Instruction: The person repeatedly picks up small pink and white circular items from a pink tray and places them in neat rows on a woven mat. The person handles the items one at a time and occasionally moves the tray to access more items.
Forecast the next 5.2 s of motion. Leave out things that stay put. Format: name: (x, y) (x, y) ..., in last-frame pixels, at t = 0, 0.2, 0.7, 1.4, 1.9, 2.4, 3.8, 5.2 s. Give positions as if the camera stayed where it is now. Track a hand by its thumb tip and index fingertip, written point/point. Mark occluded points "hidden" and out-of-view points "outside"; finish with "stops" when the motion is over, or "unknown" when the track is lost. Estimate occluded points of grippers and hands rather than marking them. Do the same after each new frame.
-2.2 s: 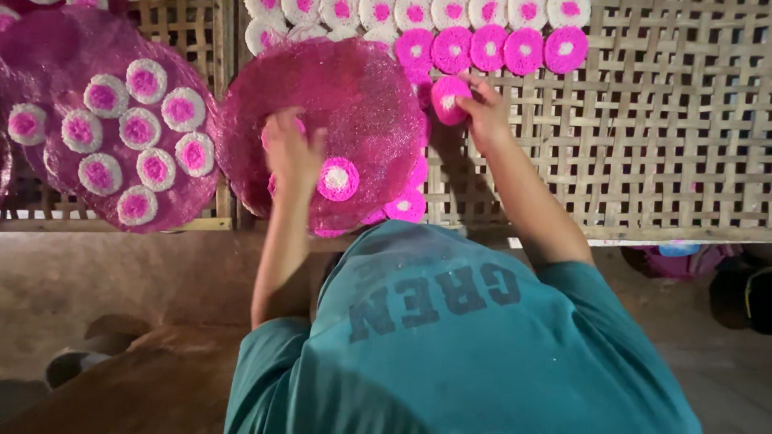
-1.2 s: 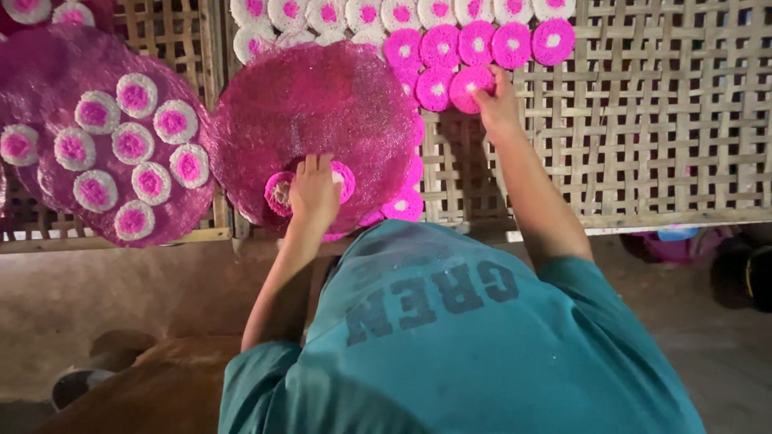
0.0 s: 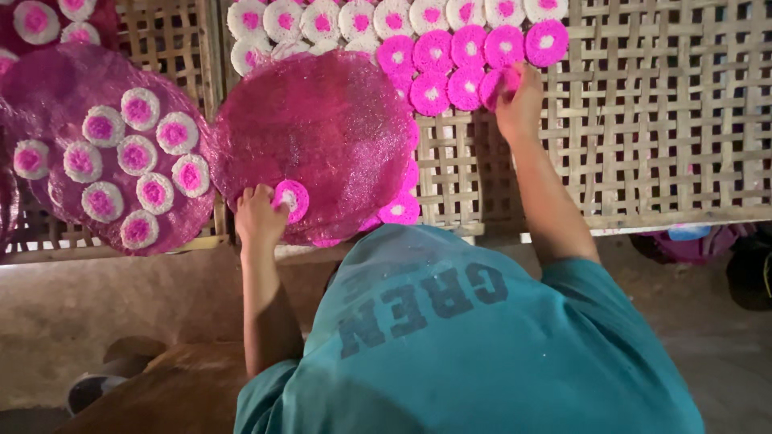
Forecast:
dark pink round plastic sheet: (311, 142) (311, 142) (302, 141) (249, 156) (24, 185) outside outside outside
pink disc with white center: (498, 88) (489, 110) stops
pink disc with white center: (288, 200) (310, 194) (518, 91) (495, 95) (534, 101) stops
pink disc with white center: hidden hidden hidden hidden (230, 210) (230, 210) (438, 144) (437, 148)
pink disc with white center: hidden hidden hidden hidden (276, 236) (276, 236) (381, 165) (455, 180)
left hand: (283, 206)/(269, 194) (319, 202)/(308, 193) (263, 174)/(221, 160) (182, 168)/(145, 136) outside outside (368, 160)/(366, 133) (372, 173)/(365, 147)
right hand: (507, 86)/(517, 61) (464, 117)/(466, 99) (518, 96)/(527, 78) (515, 84)/(534, 60) (492, 123)/(501, 103) (467, 162)/(466, 148) (447, 132)/(459, 117) (461, 174)/(455, 161)

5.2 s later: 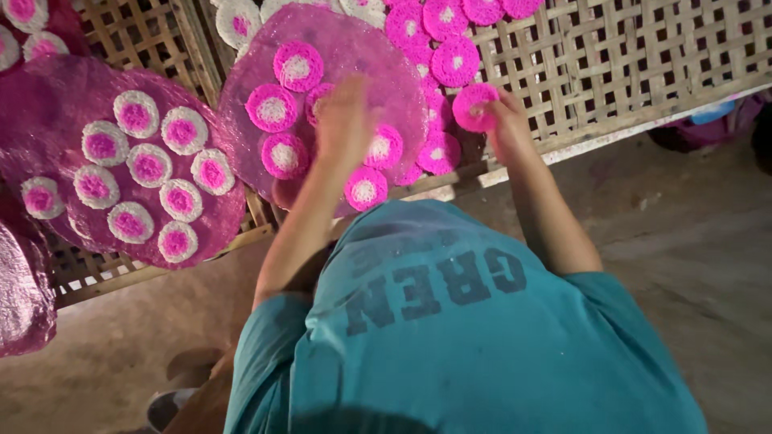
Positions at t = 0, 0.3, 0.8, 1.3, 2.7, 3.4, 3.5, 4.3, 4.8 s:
pink disc with white center: (475, 107) (456, 107) (451, 120) stops
pink disc with white center: (321, 105) (325, 113) (406, 150) (471, 163) (455, 161) stops
pink disc with white center: (271, 108) (271, 108) (271, 108) (249, 111) (480, 57) stops
pink disc with white center: (298, 66) (298, 66) (298, 66) (298, 66) (313, 94) (490, 90) (492, 94) (485, 102) (485, 102)
pink disc with white center: (381, 147) (381, 147) (381, 147) (381, 147) (381, 147) (377, 158) (381, 160) (512, 141) (479, 148)
pink disc with white center: (325, 167) (325, 167) (325, 167) (325, 167) (325, 167) (325, 167) (325, 167) (340, 165) (426, 155)
left hand: (382, 114)/(368, 84) (320, 114)/(298, 93) (397, 154)/(385, 120) (284, 74)/(254, 50) (326, 116)/(321, 103) (369, 158)/(362, 142) (375, 162)/(369, 149) (328, 166)/(318, 147) (393, 183)/(385, 157)
right hand: (481, 101)/(473, 86) (459, 108)/(466, 84) (436, 138)/(417, 138) (474, 160)/(479, 137) (451, 75)/(446, 59) (495, 95)/(504, 65) (491, 107)/(500, 80) (509, 142)/(521, 119) (454, 136)/(438, 138)

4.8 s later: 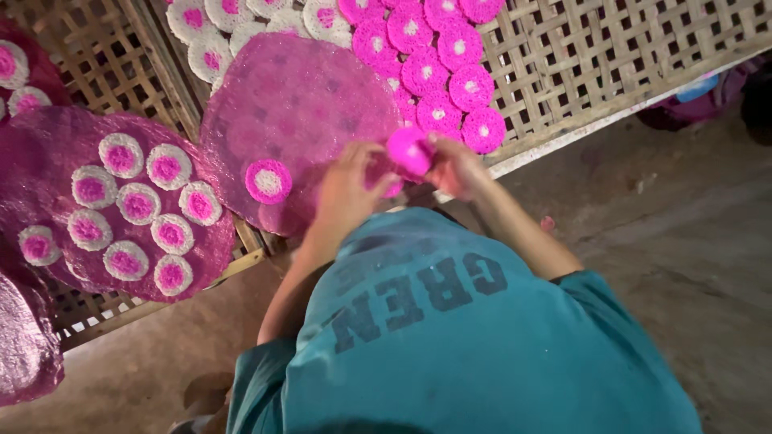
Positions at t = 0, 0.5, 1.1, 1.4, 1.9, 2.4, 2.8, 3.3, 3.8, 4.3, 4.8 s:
translucent pink round plastic sheet: (302, 130) (302, 130) (302, 130) (302, 130) (302, 130) (302, 130) (302, 130) (302, 130) (302, 130) (261, 137) (276, 144)
pink disc with white center: (410, 151) (477, 28) (446, 47) (446, 47) (446, 47) (446, 47) (446, 47) (446, 47) (446, 47) (446, 47) hidden
pink disc with white center: (268, 181) (268, 181) (268, 173) (271, 176) (269, 182) (311, 186) (448, 52) (491, 36) (489, 20) (489, 20) hidden
pink disc with white center: (349, 204) (349, 204) (349, 204) (349, 204) (349, 204) (349, 204) (331, 212) (320, 220) (410, 156) (469, 76) hidden
left hand: (383, 183)/(372, 157) (257, 196)/(240, 192) (270, 179)/(246, 164) (268, 181)/(256, 176) (269, 184)/(251, 173) (319, 194)/(311, 183) (333, 218)/(316, 188) (322, 220)/(305, 209) (395, 178)/(374, 143) (218, 183)/(171, 182) (215, 172)/(190, 166)
right hand: (439, 131)/(424, 135) (482, 35)/(500, 4) (327, 179)/(316, 168) (333, 170)/(324, 163) (325, 179)/(315, 178) (335, 155)/(319, 171) (459, 60)/(461, 41) (503, 36)/(515, 11) (430, 137)/(414, 136) (468, 78)/(476, 50) (438, 92)/(444, 67)

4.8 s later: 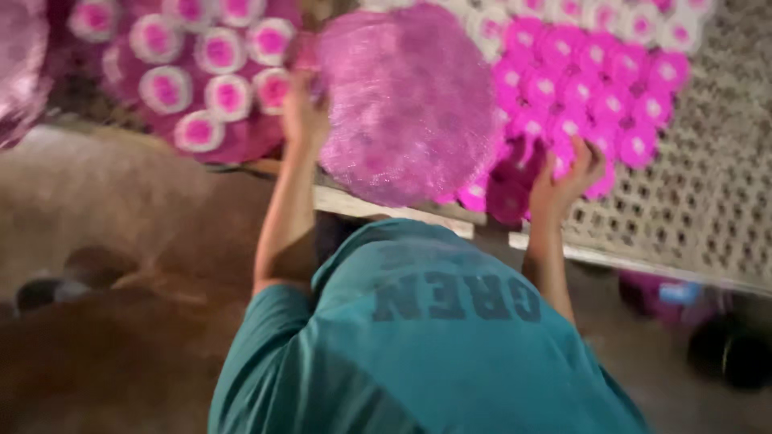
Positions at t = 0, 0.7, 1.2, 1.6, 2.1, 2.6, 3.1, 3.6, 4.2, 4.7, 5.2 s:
translucent pink round plastic sheet: (408, 104) outside (11, 138) stops
bright pink round plastic sheet: (211, 70) (211, 70) (234, 79) (252, 73) (387, 129) stops
white disc with pink center: (239, 6) (239, 6) (239, 6) (295, 29) (444, 107) (444, 107) (447, 108) (440, 115) (541, 189) (552, 196) (553, 189)
white disc with pink center: (188, 8) (188, 8) (188, 8) (251, 18) (412, 74) (412, 74) (412, 74) (412, 74) (408, 86) (399, 92) (498, 215)
white disc with pink center: (271, 42) (271, 42) (271, 42) (317, 71) (436, 150) (437, 163) (512, 212) (517, 219) (506, 219) stops
white disc with pink center: (221, 51) (221, 51) (221, 51) (263, 69) (398, 130) stops
white disc with pink center: (156, 37) (156, 37) (156, 37) (210, 34) (367, 76) stops
white disc with pink center: (274, 90) (274, 90) (274, 90) (303, 118) (401, 192) stops
white disc with pink center: (228, 96) (228, 96) (228, 96) (265, 118) (368, 162) stops
white disc with pink center: (165, 89) (165, 89) (165, 89) (206, 92) (336, 110) stops
white disc with pink center: (199, 131) (199, 131) (199, 131) (232, 147) (320, 153) stops
left hand: (328, 90)/(309, 70) outside (194, 64)/(181, 52) (192, 36)/(187, 30) (357, 52)/(357, 33) (432, 168)/(430, 153) (447, 120)/(453, 85) (434, 105)/(435, 89) (414, 89)/(409, 49) (394, 84)/(390, 70) (456, 224)/(466, 201)
right hand: (555, 154)/(576, 139) (369, 94)/(373, 78) (365, 89)/(373, 83) (367, 86)/(376, 83) (458, 188)/(469, 183) (450, 194)/(450, 188) (515, 219)/(527, 206) (512, 216)/(533, 203) (559, 192)/(570, 179) (564, 194)/(587, 187) (507, 224)/(510, 209)

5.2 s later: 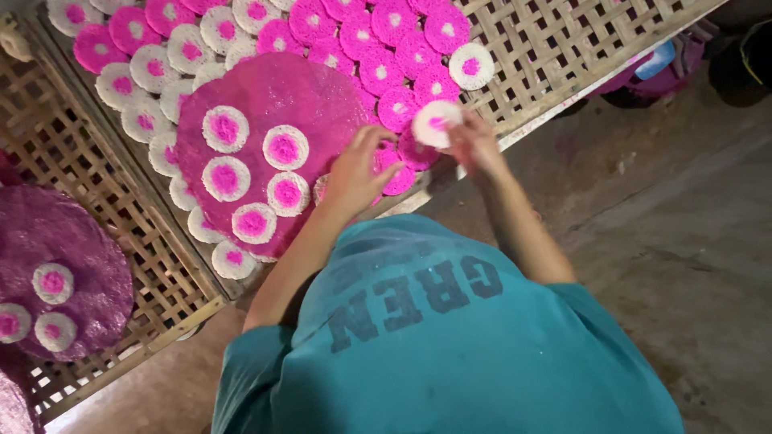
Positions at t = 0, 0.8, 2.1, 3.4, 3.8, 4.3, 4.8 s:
bright pink round plastic sheet: (275, 154) (275, 154) (348, 89) (380, 155) stops
white disc with pink center: (437, 123) (464, 88) (464, 88) hidden hidden hidden hidden
white disc with pink center: (285, 147) (285, 147) (285, 147) (285, 147) (285, 147) (423, 114) (403, 50)
white disc with pink center: (224, 128) (224, 128) (224, 128) outside outside stops
white disc with pink center: (226, 178) (226, 178) (226, 178) (294, 105) outside outside outside
left hand: (400, 166)/(390, 141) (293, 204)/(279, 192) (268, 196)/(238, 187) (298, 108)/(282, 102) (414, 81)/(383, 52) (417, 126)/(397, 110) (421, 64)/(397, 54)
right hand: (451, 123)/(443, 108) (485, 93)/(498, 69) outside outside outside outside (407, 20)/(406, 41)

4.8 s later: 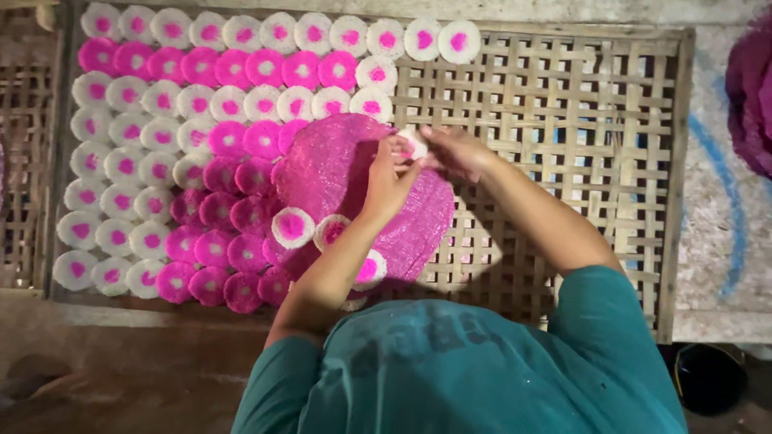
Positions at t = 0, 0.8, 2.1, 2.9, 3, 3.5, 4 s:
white disc with pink center: (410, 146) (484, 58) (509, 85) stops
white disc with pink center: (367, 269) (367, 269) (367, 269) (367, 269) (367, 269) (346, 278) (370, 264)
white disc with pink center: (332, 231) (332, 231) (341, 215) (393, 182) (409, 172) (577, 97) (573, 104)
white disc with pink center: (292, 227) (281, 215) (469, 142) (546, 93) stops
left hand: (418, 164)/(404, 146) (279, 214)/(274, 204) (343, 216)/(337, 209) (394, 187)/(389, 177) (407, 179)/(404, 168) (349, 282)/(352, 255) (368, 258)/(375, 248)
right hand: (429, 128)/(421, 141) (463, 77)/(475, 63) (480, 143)/(486, 126) (494, 114)/(486, 118) (458, 135)/(443, 143) (591, 95)/(602, 87) (495, 125)/(499, 111)

